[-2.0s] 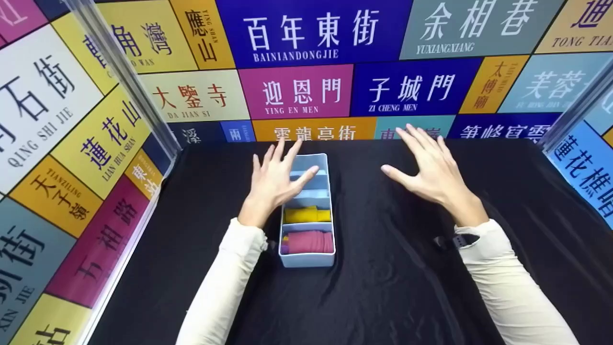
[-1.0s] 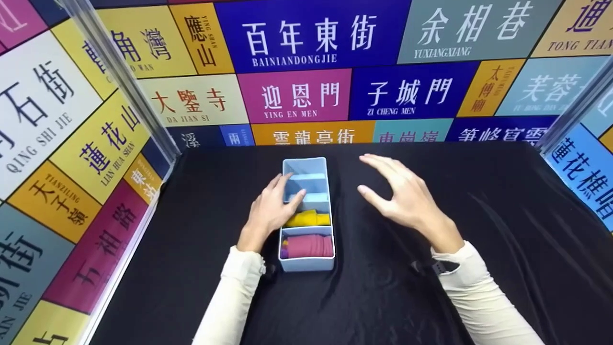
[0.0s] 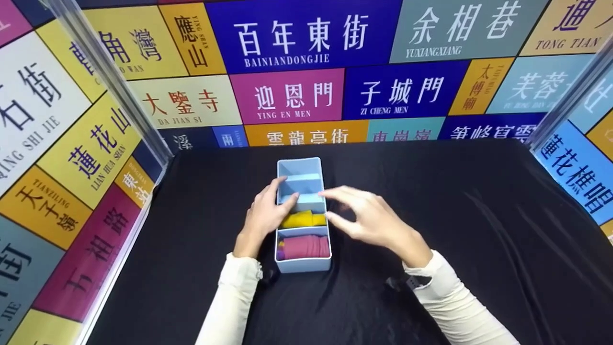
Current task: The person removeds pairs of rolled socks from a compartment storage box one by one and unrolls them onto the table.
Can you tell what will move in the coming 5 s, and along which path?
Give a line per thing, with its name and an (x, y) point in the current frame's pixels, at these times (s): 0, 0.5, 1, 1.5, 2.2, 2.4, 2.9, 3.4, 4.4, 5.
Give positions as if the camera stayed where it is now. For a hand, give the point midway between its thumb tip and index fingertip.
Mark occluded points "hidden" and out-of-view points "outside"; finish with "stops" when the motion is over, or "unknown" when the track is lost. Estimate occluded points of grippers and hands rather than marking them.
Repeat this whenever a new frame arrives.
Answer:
pink socks with purple cuffs and yellow toes: (305, 247) (305, 247) (305, 247) (301, 248) (301, 248) (300, 248) (301, 247) (305, 241) (320, 223) (345, 224)
right hand: (329, 203) (313, 236) (311, 243) (315, 246) (314, 245) (313, 245) (315, 243) (316, 234) (332, 218) (355, 219)

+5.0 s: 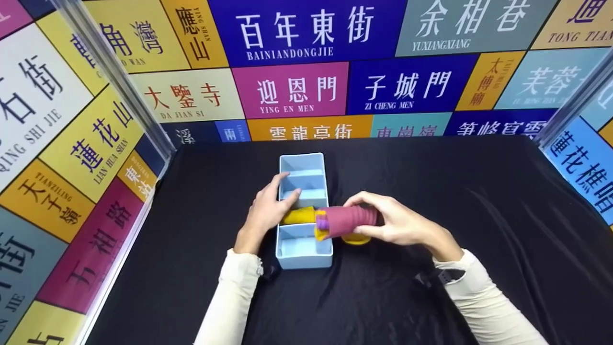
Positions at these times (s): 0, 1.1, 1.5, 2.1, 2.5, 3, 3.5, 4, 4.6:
pink socks with purple cuffs and yellow toes: (347, 221) (367, 224) (367, 223) (368, 218) (367, 216) (365, 214) (365, 216) (365, 218) (367, 221)
left hand: (300, 177) (298, 175) (336, 190) (374, 234) (377, 229) (376, 231) (377, 238) (376, 244) (379, 248)
right hand: (357, 216) (379, 215) (378, 214) (379, 209) (378, 212) (378, 204) (374, 207) stops

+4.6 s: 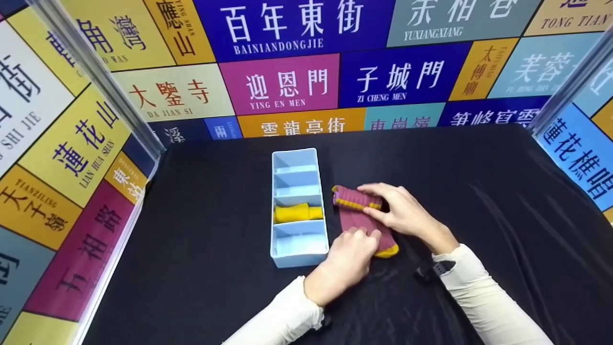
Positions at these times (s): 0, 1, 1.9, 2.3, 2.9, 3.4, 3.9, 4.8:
left hand: (375, 243) (379, 242) (381, 246) (382, 248) (385, 251) (386, 252) (389, 256) (400, 264)
right hand: (368, 198) (367, 186) (366, 182) (368, 175) (369, 175) (377, 171) stops

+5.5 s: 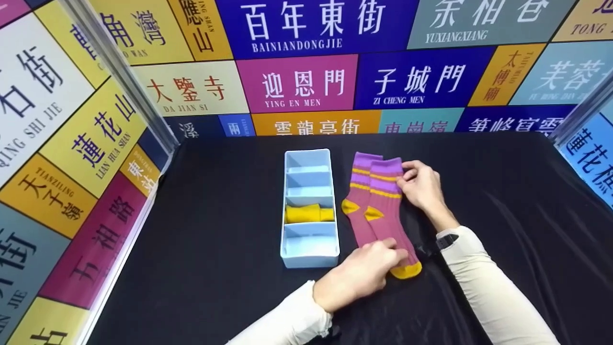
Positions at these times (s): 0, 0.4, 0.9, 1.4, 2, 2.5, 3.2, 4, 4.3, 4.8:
left hand: (398, 261) (410, 269) (418, 277) (404, 244) (343, 185) (313, 176) (310, 177) (301, 174) stops
right hand: (404, 168) (416, 166) (414, 167) (408, 164) (378, 170) (345, 190) (319, 211) stops

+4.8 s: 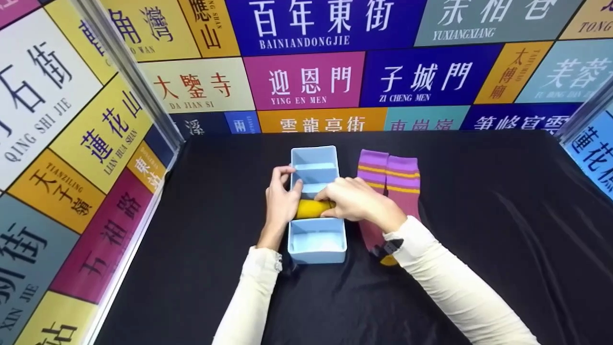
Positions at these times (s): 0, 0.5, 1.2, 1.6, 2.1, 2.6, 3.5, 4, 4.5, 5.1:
mustard yellow socks with striped cuffs: (313, 208) (317, 202) (366, 199) (390, 200) (420, 203) (445, 211) (462, 213) stops
left hand: (303, 171) (301, 171) (301, 172) (301, 172) (302, 171) (302, 171) (332, 165) (451, 228) (457, 231) (458, 233)
right hand: (325, 209) (331, 198) (367, 192) (388, 192) (419, 194) (445, 202) (451, 205) (451, 204) (455, 203) (458, 200)

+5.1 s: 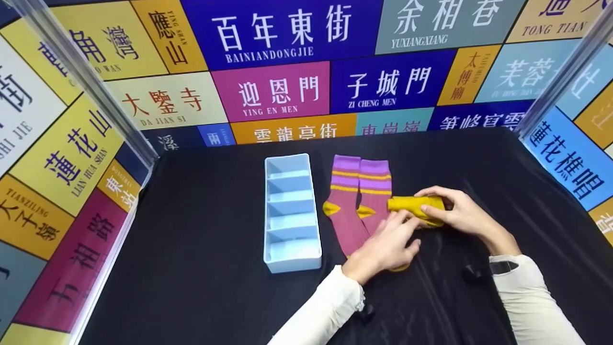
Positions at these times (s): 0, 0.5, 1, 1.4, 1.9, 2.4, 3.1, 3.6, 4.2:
left hand: (427, 230) (422, 232) (425, 236) (429, 242) (428, 241) (428, 239) (426, 239) (428, 244) (429, 244)
right hand: (426, 198) (425, 201) (426, 198) (425, 197) (425, 195) (424, 186) (418, 176) (420, 171) (419, 169)

